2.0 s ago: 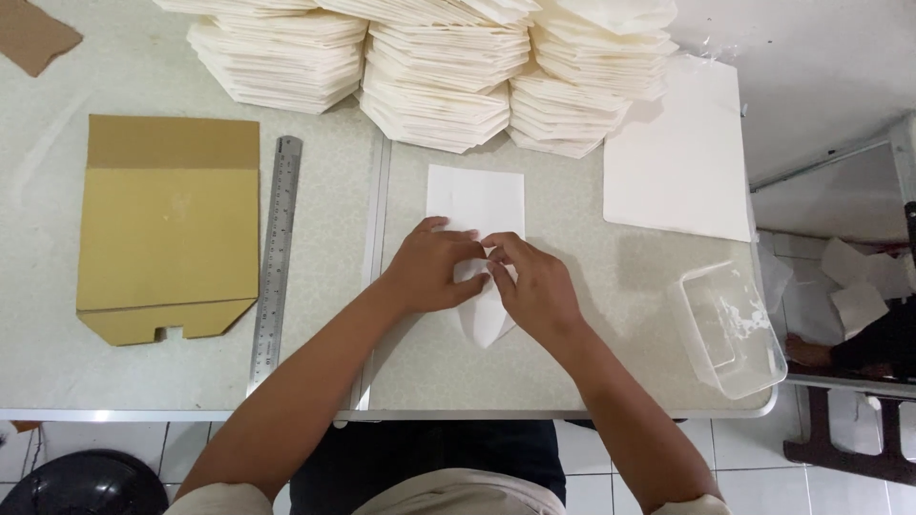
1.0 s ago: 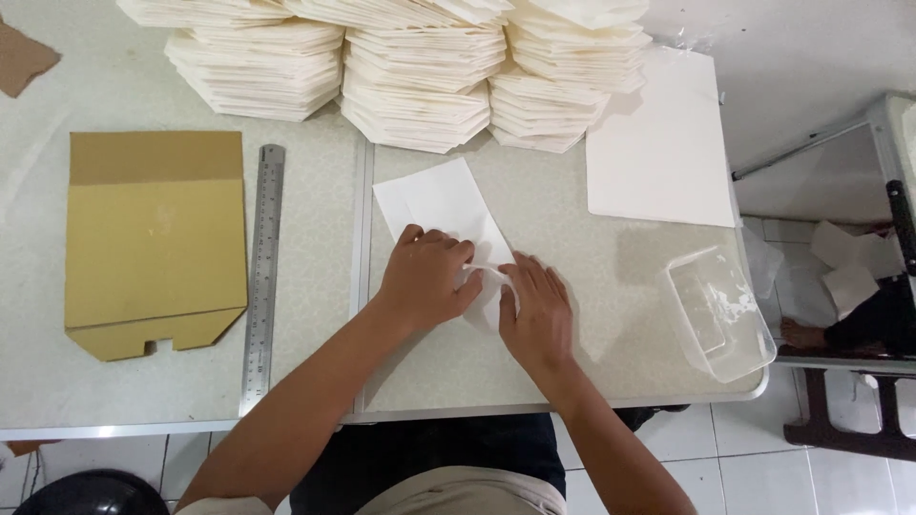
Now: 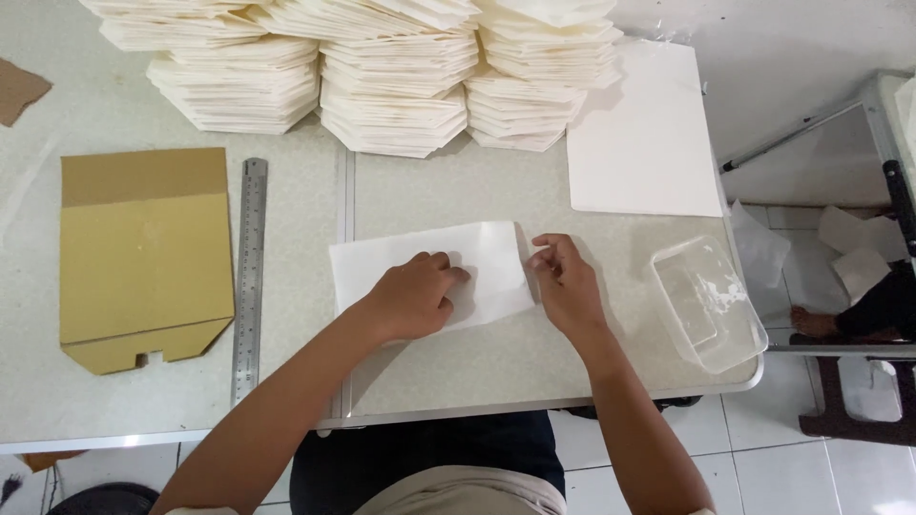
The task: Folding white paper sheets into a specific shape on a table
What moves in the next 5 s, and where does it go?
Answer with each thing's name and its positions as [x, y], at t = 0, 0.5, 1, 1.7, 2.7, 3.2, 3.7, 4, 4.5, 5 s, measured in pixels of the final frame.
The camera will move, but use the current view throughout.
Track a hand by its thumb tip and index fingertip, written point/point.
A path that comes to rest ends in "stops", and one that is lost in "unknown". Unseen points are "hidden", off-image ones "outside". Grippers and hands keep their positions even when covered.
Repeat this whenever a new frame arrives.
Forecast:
white folded paper bag: [432, 279] [424, 290] [425, 297] [422, 298] [384, 281] [379, 281] [369, 283] [366, 283] [370, 283] [377, 282]
left hand: [442, 301]/[461, 281] [450, 291]/[453, 275] [475, 261]/[457, 288] [446, 271]/[441, 280] [409, 273]/[412, 275] [404, 278]/[406, 279] [399, 274]/[400, 269] [405, 276]/[402, 277] [406, 267]/[404, 262] [406, 283]/[418, 267]
right hand: [541, 262]/[535, 246] [509, 256]/[517, 238] [473, 266]/[478, 248] [503, 264]/[510, 233] [476, 307]/[468, 259] [451, 306]/[442, 259] [446, 311]/[444, 254] [458, 298]/[458, 253] [438, 309]/[435, 293] [428, 301]/[430, 297]

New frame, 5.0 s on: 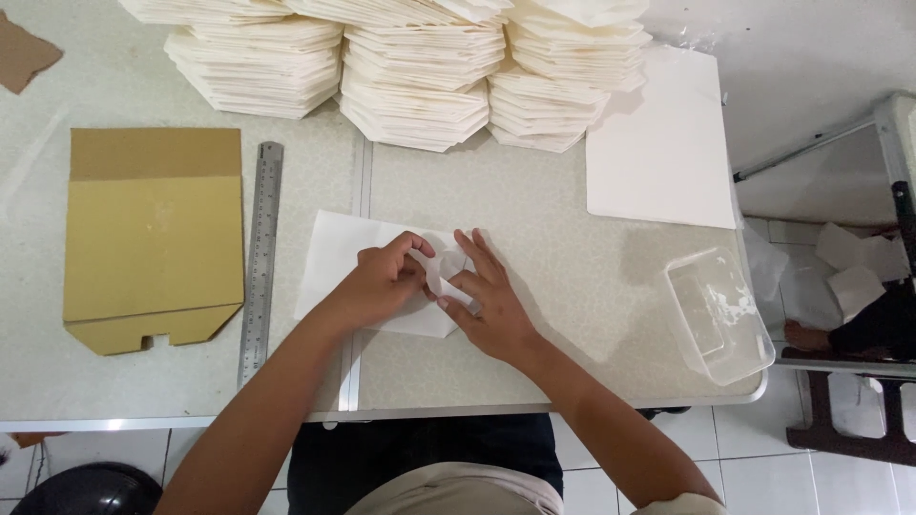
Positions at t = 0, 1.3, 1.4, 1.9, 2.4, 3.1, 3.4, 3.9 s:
left hand: [422, 278]/[435, 263] [448, 291]/[442, 280] [446, 290]/[443, 280] [447, 275]/[444, 290] [455, 270]/[443, 289] [422, 271]/[417, 286] [415, 268]/[416, 279] [405, 262]/[406, 263]
right hand: [443, 298]/[444, 293] [498, 283]/[500, 292] [498, 283]/[498, 292] [471, 280]/[478, 289] [448, 289]/[455, 288] [455, 310]/[472, 291] [466, 308]/[477, 293] [479, 292]/[476, 280]

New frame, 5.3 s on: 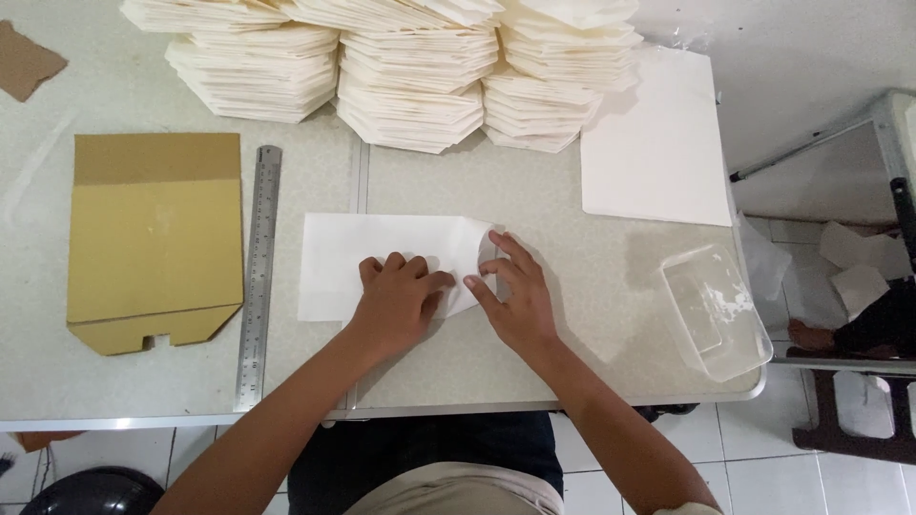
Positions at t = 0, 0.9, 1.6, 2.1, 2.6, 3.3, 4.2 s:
white folded paper bag: [399, 267] [402, 267] [402, 270] [393, 271] [386, 278] [376, 264] [378, 252]
left hand: [436, 293]/[444, 287] [453, 255]/[445, 284] [432, 250]/[435, 271] [404, 256]/[403, 272] [421, 272]/[420, 262] [411, 267]/[411, 254] [402, 249]/[401, 251]
right hand: [470, 276]/[480, 277] [444, 280]/[450, 279] [476, 272]/[479, 261] [476, 270]/[477, 277] [477, 278]/[477, 284] [474, 297]/[463, 300] [453, 317]/[454, 317]

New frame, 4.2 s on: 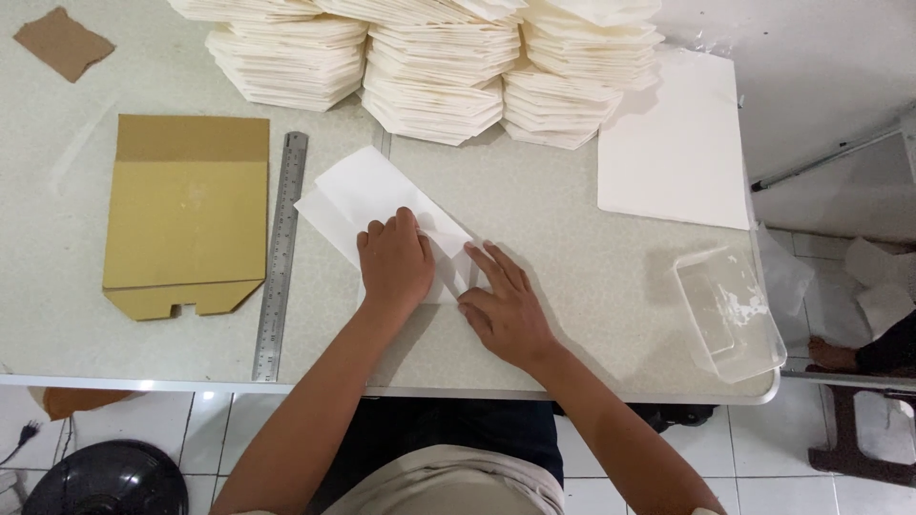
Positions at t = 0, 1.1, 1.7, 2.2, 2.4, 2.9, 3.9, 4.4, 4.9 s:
white folded paper bag: [394, 236] [397, 247] [425, 251] [443, 248] [446, 248] [448, 253] [428, 254] stops
left hand: [417, 235]/[415, 237] [407, 289]/[398, 266] [426, 337]/[428, 273] [426, 339]/[440, 272] [422, 337]/[442, 291] [418, 311]/[439, 302] [448, 292]/[444, 283] [457, 289]/[455, 281] [457, 287]/[454, 287]
right hand: [462, 302]/[463, 302] [453, 262]/[438, 263] [439, 323]/[432, 304] [440, 326]/[437, 315] [444, 320]/[444, 308] [449, 307]/[443, 304] [461, 285]/[463, 287] [470, 296]/[469, 270] [467, 297]/[464, 269]

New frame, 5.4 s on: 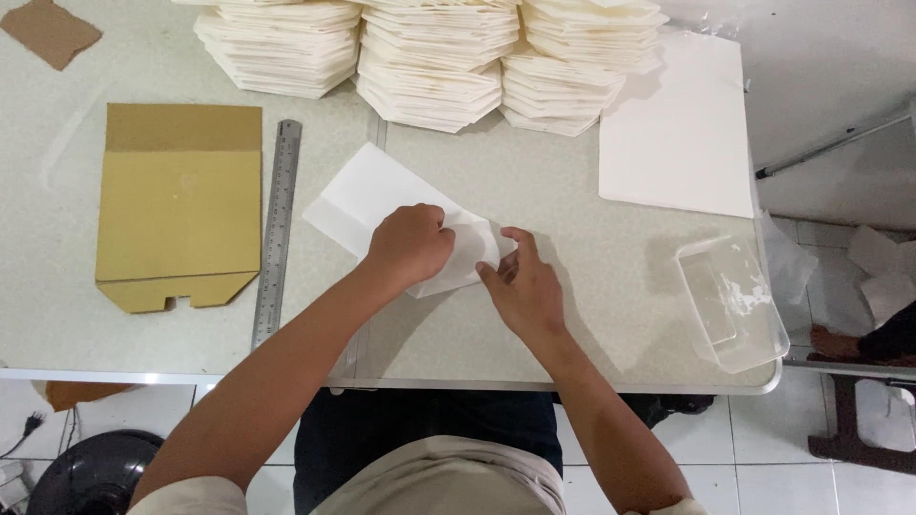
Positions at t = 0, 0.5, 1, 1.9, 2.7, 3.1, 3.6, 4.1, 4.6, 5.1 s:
white folded paper bag: [404, 226] [405, 234] [403, 237] [403, 223] [410, 256] [419, 261] stops
left hand: [440, 236]/[438, 243] [454, 251]/[447, 241] [449, 233]/[444, 247] [421, 227]/[422, 239] [447, 249]/[441, 261] [454, 255]/[461, 270] [439, 303]/[448, 243] [443, 304]/[452, 242] [442, 301]/[449, 247] [443, 297]/[452, 249]
right hand: [483, 268]/[502, 235] [499, 271]/[500, 234] [503, 259]/[505, 225] [496, 259]/[502, 227] [500, 260]/[503, 234] [521, 262]/[520, 269] [507, 288]/[500, 287] [493, 276]/[497, 294] [505, 275]/[506, 292] [513, 271]/[510, 286]

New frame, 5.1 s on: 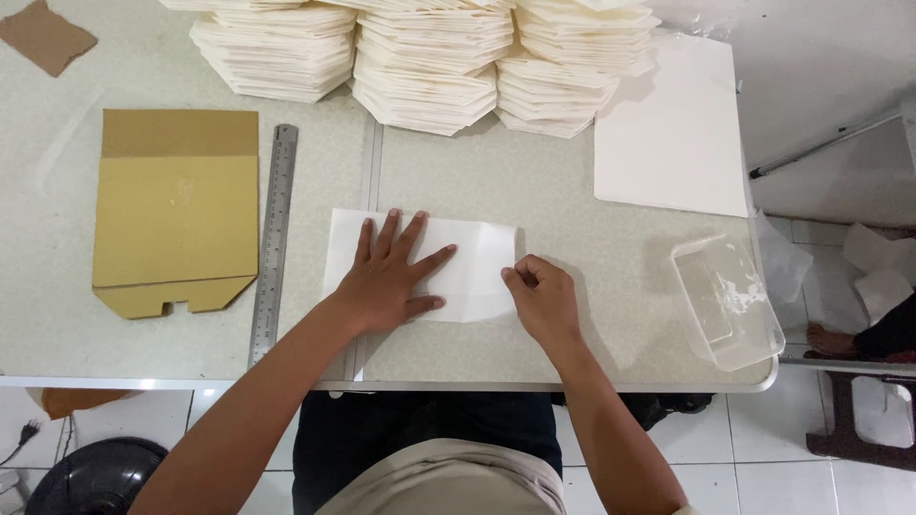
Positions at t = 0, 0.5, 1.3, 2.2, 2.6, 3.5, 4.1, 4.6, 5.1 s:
left hand: [441, 300]/[450, 252] [443, 295]/[449, 247] [443, 290]/[448, 243] [447, 284]/[450, 237] [445, 283]/[451, 237] [433, 278]/[440, 256] [450, 251]/[447, 261] stops
right hand: [511, 273]/[508, 288] [514, 268]/[512, 282] [513, 263]/[512, 276] [507, 254]/[508, 257] [504, 253]/[511, 246] [457, 259]/[464, 253] [447, 272]/[453, 250] [453, 280]/[459, 258] [448, 276]/[456, 268]

